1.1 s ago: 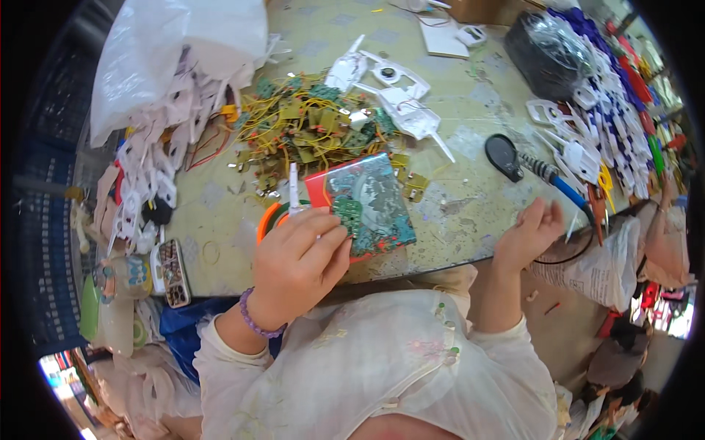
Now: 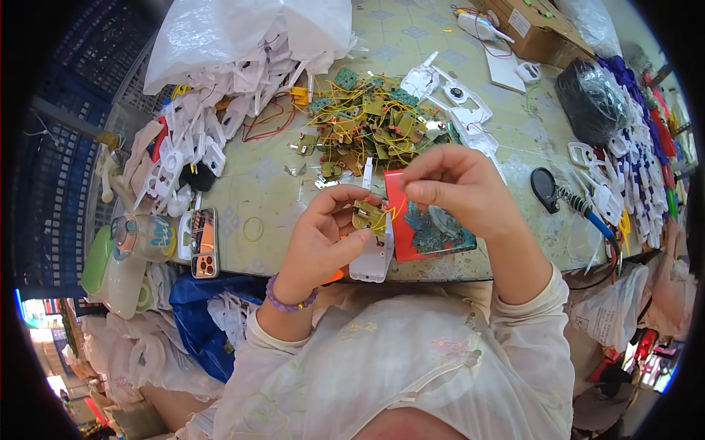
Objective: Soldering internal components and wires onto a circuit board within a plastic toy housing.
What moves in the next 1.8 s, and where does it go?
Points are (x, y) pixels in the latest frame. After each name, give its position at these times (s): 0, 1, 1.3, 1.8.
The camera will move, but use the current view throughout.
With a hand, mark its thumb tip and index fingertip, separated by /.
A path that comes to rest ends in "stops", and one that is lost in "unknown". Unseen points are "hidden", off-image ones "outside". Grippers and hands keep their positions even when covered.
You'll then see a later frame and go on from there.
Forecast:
left hand: (365, 236)/(364, 190) (381, 236)/(384, 219) (378, 228)/(381, 218) (361, 218)/(361, 209)
right hand: (411, 200)/(401, 168) (392, 237)/(388, 223) (394, 233)/(388, 215) (480, 104)/(482, 104)

